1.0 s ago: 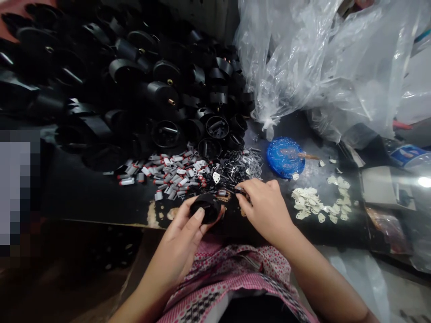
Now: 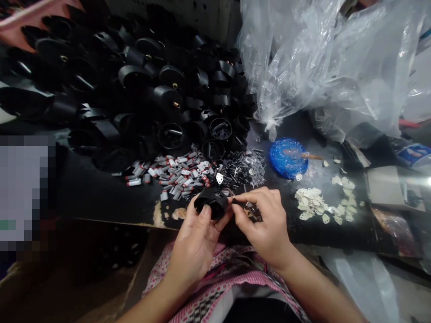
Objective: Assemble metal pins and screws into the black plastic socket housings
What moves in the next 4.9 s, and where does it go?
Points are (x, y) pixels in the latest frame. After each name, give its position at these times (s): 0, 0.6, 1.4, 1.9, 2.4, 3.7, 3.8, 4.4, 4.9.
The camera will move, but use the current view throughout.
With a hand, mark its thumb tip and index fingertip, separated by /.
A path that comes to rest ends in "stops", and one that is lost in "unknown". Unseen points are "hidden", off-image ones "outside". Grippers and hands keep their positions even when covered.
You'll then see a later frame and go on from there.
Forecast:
black round plastic socket housing: (211, 204) (219, 213) (212, 210) (215, 213) (214, 205) (216, 200) (218, 201) (221, 201) (231, 200)
small metal hand tool: (251, 211) (258, 222) (253, 210) (236, 216) (271, 195) (259, 197) (253, 195) (254, 205) (251, 212)
left hand: (209, 201)/(211, 195) (216, 207)/(223, 200) (210, 202)/(217, 198) (214, 206)/(221, 197) (214, 208)/(215, 196) (215, 200)/(216, 191) (216, 200)/(217, 191) (220, 198)/(220, 188) (233, 210)/(232, 198)
right hand: (236, 205)/(237, 204) (237, 219)/(235, 218) (246, 222)/(238, 208) (236, 225)/(230, 218) (259, 197)/(253, 197) (257, 195)/(258, 198) (255, 194)/(256, 198) (242, 203)/(242, 208) (244, 202)/(238, 209)

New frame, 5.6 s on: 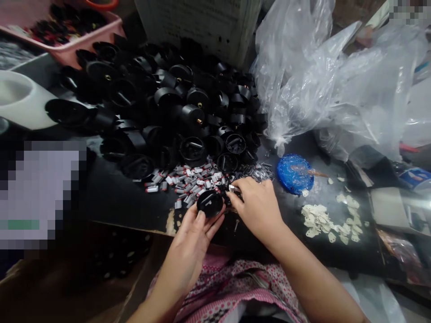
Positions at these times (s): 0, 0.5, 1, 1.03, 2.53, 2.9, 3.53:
black round plastic socket housing: (210, 203) (224, 200) (226, 200) (226, 201) hidden hidden hidden
black round plastic socket housing: (137, 167) (137, 167) (137, 167) (137, 167) (137, 167) (137, 167) (225, 225)
small metal hand tool: (236, 191) (255, 208) (257, 219) (257, 219) (214, 239) (229, 246) (242, 223)
left hand: (203, 208)/(211, 198) (216, 206)/(222, 199) (223, 204)/(226, 200) (223, 204)/(226, 200) (103, 274)/(96, 262) (147, 173)/(119, 143) (216, 246)/(225, 214)
right hand: (229, 191)/(233, 187) (242, 207)/(240, 208) (247, 215)/(242, 214) (248, 216)/(241, 215) (194, 242)/(190, 250) (211, 247)/(208, 258) (221, 231)/(220, 218)

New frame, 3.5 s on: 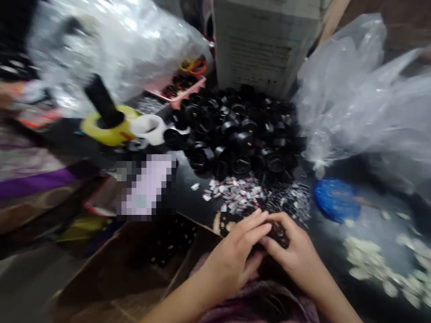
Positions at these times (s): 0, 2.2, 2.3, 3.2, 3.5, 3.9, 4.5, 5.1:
black round plastic socket housing: (267, 232) (246, 212) (252, 222) (225, 195) (225, 195) (223, 198) (246, 225) (235, 199)
small metal hand tool: (281, 234) (279, 220) (284, 222) (285, 236) (283, 227) (285, 228) (278, 234) (269, 196)
gray insert with red tip: hidden (263, 215) (263, 216) (264, 224) (264, 231) (263, 224) (260, 226) hidden
left hand: (258, 249)/(270, 221) (244, 213)/(244, 206) (252, 225)/(248, 212) (259, 224)/(262, 224) (257, 235)/(268, 232) (224, 197)/(222, 187) (245, 222)/(244, 214) (236, 197)/(239, 195)
right hand: (262, 237)/(261, 226) (266, 216)/(261, 214) (266, 216)/(262, 215) (268, 230)/(266, 229) (264, 232)/(268, 234) (266, 225)/(267, 224) (264, 229)/(259, 227) (268, 198)/(265, 195)

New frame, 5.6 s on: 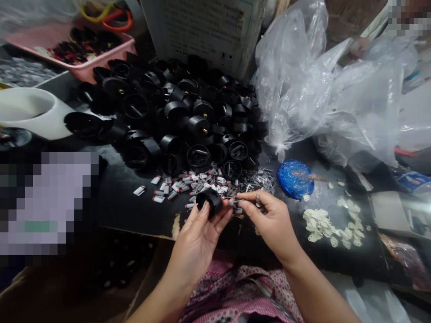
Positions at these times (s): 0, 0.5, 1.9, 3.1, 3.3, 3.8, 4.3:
black round plastic socket housing: (209, 202) (226, 214) (255, 206) (242, 248) (233, 247) (224, 211) (231, 215)
small metal hand tool: (260, 205) (266, 217) (304, 204) (279, 244) (272, 242) (253, 206) (267, 221)
gray insert with red tip: (232, 202) (252, 213) (277, 200) hidden hidden hidden hidden
left hand: (209, 199)/(215, 197) (232, 210)/(226, 199) (256, 199)/(257, 201) (239, 239)/(243, 233) (229, 237)/(232, 231) (220, 206)/(223, 200) (230, 209)/(234, 205)
right hand: (241, 201)/(236, 198) (258, 212)/(262, 210) (284, 197)/(281, 202) (256, 251)/(255, 251) (248, 239)/(246, 241) (250, 205)/(250, 202) (250, 217)/(247, 215)

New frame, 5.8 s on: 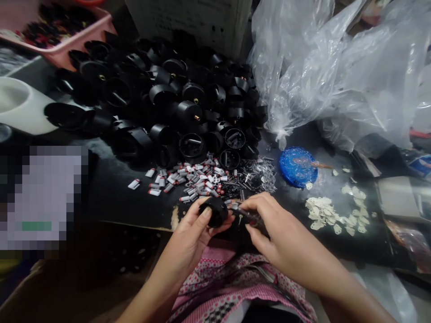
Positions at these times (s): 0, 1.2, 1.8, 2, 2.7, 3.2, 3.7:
black round plastic socket housing: (214, 212) (235, 209) (238, 206) (234, 205) (247, 208) (250, 212) (236, 202)
small metal hand tool: (249, 215) (280, 199) (266, 211) (270, 210) (264, 218) (324, 209) (264, 213)
left hand: (214, 206)/(216, 200) (234, 207)/(234, 200) (237, 203)/(240, 196) (233, 201)/(237, 197) (247, 219)/(246, 207) (248, 212)/(248, 204) (233, 207)/(239, 198)
right hand: (247, 225)/(235, 212) (276, 197)/(275, 200) (258, 208)/(258, 210) (254, 206)/(255, 207) (252, 210)/(250, 215) (317, 204)/(316, 204) (253, 213)/(252, 214)

